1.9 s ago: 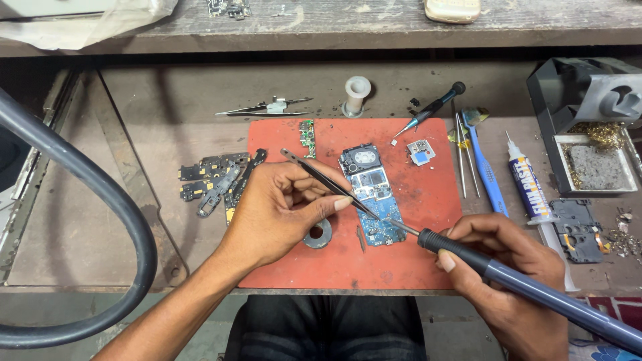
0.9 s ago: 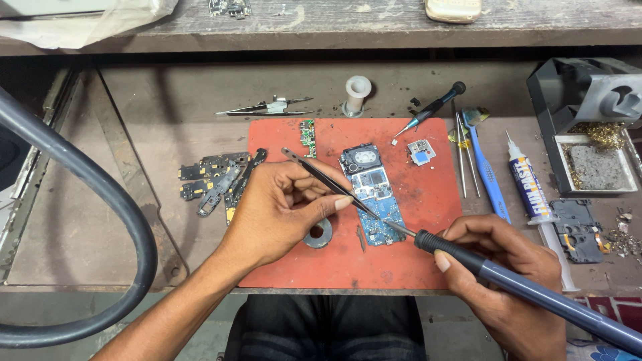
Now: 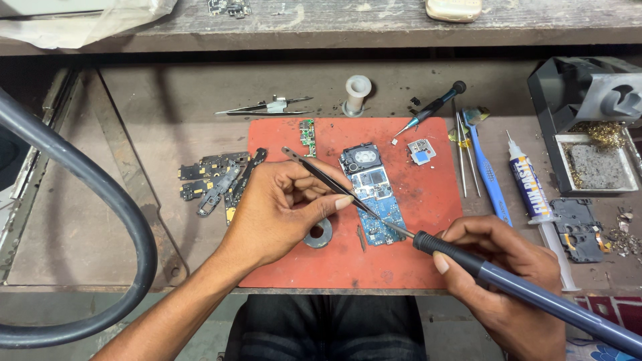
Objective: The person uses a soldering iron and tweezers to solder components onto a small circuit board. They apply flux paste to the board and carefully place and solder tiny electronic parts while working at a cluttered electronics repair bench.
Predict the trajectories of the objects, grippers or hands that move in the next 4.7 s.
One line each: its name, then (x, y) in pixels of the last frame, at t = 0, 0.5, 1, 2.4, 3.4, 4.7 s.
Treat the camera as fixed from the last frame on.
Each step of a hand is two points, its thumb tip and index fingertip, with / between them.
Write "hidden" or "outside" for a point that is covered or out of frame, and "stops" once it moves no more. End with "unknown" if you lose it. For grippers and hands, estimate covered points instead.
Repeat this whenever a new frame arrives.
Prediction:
right hand: (439, 259)/(448, 236) (440, 258)/(450, 235) (442, 258)/(451, 233) (439, 258)/(450, 236) (439, 260)/(449, 237) (451, 254)/(458, 234)

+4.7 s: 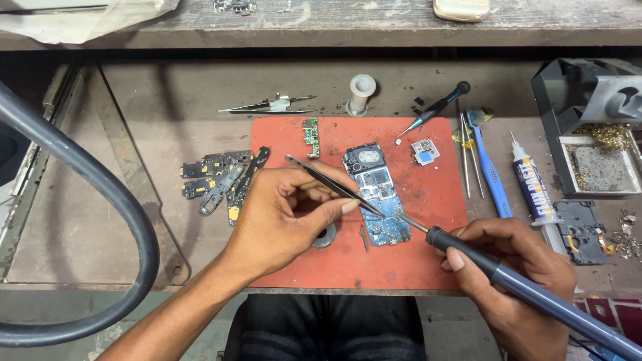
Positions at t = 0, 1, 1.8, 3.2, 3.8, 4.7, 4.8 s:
black metal tweezers: (335, 187) (325, 177) (317, 169) (323, 179) (317, 179) (322, 178) (323, 181)
blue soldering iron with black grip: (517, 287) (575, 246) (568, 243) (544, 250) (544, 251) (536, 256) (534, 258)
left hand: (351, 204)/(353, 194) (341, 197)/(344, 180) (339, 189)/(338, 171) (344, 198)/(346, 192) (337, 190)/(342, 182) (340, 193)/(346, 189) (342, 197)/(350, 196)
right hand: (454, 254)/(461, 234) (567, 217)/(522, 240) (542, 208)/(513, 202) (497, 206)/(482, 194) (496, 207)/(484, 195) (485, 214)/(472, 193) (481, 217)/(470, 196)

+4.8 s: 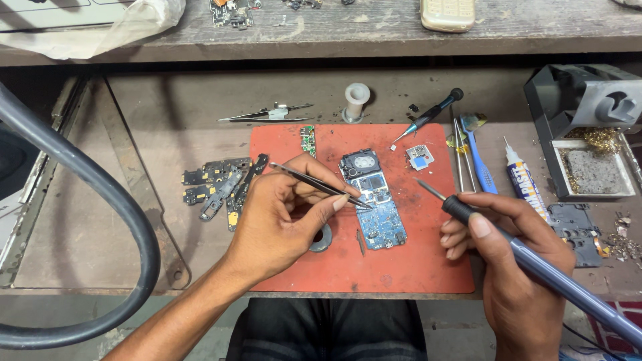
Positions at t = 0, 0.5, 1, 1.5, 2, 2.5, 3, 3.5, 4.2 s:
black metal tweezers: (321, 186) (318, 187) (318, 187) (322, 192) (310, 184) (305, 179) (310, 183) (326, 202) (331, 205)
left hand: (340, 201)/(348, 200) (339, 201)/(343, 198) (337, 201)/(341, 195) (342, 210)/(345, 197) (335, 199)/(334, 190) (327, 192)/(330, 184) (333, 199)/(334, 191) (343, 218)/(346, 222) (350, 225)/(358, 224)
right hand: (477, 220)/(466, 199) (461, 231)/(464, 214) (457, 233)/(461, 219) (459, 231)/(459, 223) (462, 232)/(461, 223) (463, 233)/(463, 223) (465, 233)/(463, 223) (465, 233)/(463, 224) (462, 241)/(462, 232)

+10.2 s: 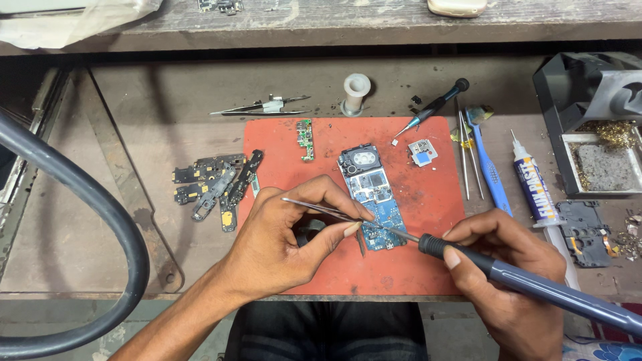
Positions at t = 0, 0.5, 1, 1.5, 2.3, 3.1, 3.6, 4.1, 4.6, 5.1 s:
blue soldering iron with black grip: (517, 279) (518, 282) (516, 282) (516, 283) (516, 288) (515, 286) (512, 281) (521, 267) (517, 262) (559, 252)
right hand: (452, 254)/(454, 238) (452, 255)/(454, 240) (450, 255)/(453, 241) (449, 256)/(451, 242) (452, 257)/(456, 242) (446, 258)/(449, 245) (440, 260)/(448, 251) (442, 251)/(450, 241) (435, 251)/(442, 243) (473, 231)/(482, 220)

